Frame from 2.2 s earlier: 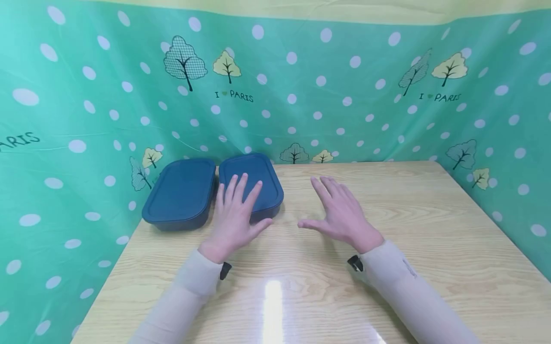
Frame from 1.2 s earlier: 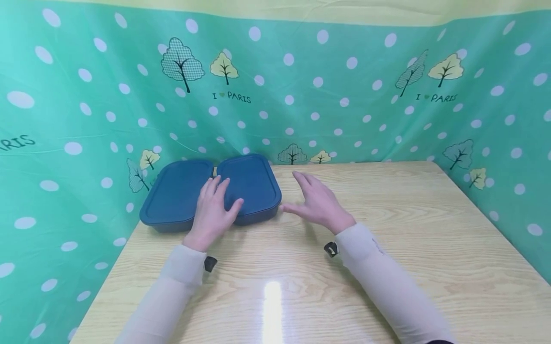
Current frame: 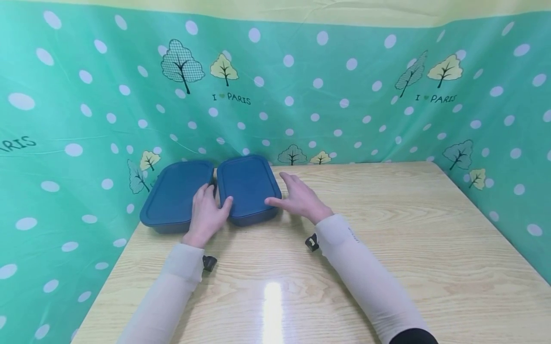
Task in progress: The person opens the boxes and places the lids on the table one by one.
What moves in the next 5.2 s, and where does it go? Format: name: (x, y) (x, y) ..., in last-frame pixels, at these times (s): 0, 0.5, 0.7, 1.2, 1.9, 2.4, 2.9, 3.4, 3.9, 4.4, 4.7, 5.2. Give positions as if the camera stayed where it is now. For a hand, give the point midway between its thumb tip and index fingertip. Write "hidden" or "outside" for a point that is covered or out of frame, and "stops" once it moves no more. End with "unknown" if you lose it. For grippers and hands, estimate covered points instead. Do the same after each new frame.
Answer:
dark blue box base: (254, 218) (255, 219) (255, 219) (255, 219) (255, 219) (254, 220) (255, 220) (258, 220) (263, 220) (267, 220) stops
dark blue box lid: (249, 185) (249, 186) (249, 186) (248, 186) (249, 186) (248, 186) (249, 186) (252, 186) (257, 186) (261, 186) (263, 186) (266, 186)
left hand: (217, 192) (221, 192) (222, 192) (223, 195) (221, 196) (220, 197) (221, 197) (223, 197) (228, 196) (232, 196) (234, 196) (237, 197)
right hand: (270, 186) (268, 188) (267, 188) (266, 190) (266, 191) (266, 191) (269, 190) (274, 189) (278, 189) (283, 190) (285, 190) (288, 191)

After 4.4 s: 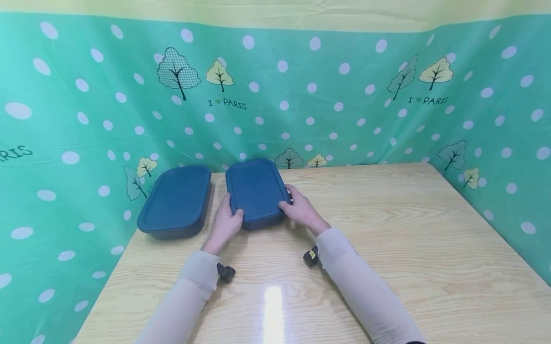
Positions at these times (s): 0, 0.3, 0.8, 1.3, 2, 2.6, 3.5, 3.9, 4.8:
dark blue box base: (263, 223) (264, 223) (268, 223) (272, 223) (276, 222) (280, 222) (286, 222) (288, 222) (295, 222)
dark blue box lid: (257, 189) (259, 189) (262, 189) (266, 189) (271, 189) (276, 189) (282, 189) (284, 189) (290, 188)
right hand: (279, 193) (281, 193) (284, 194) (289, 193) (294, 193) (299, 193) (305, 192) (308, 192) unknown

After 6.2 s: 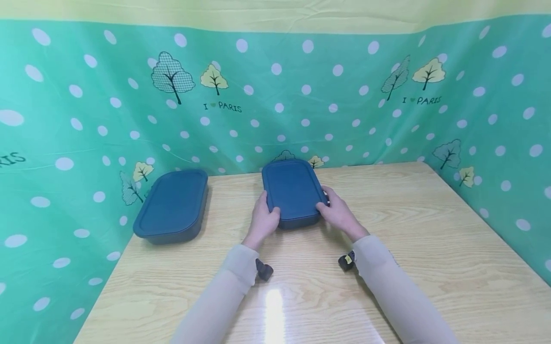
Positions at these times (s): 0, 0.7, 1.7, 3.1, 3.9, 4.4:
dark blue box base: (299, 223) (301, 222) (307, 222) (315, 222) (318, 222) hidden
dark blue box lid: (294, 189) (296, 189) (302, 188) (309, 188) (312, 189) hidden
right hand: (318, 194) (322, 193) (327, 193) (336, 194) (340, 194) unknown

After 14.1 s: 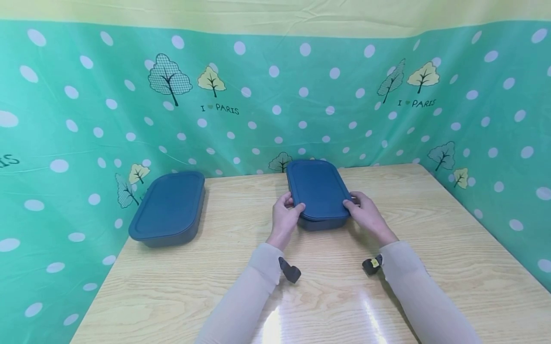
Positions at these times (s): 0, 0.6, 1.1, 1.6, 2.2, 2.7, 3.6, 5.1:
dark blue box base: (325, 225) (324, 225) (322, 225) (318, 226) (315, 226) stops
right hand: (347, 196) (340, 194) (327, 205) (321, 213) (317, 218) stops

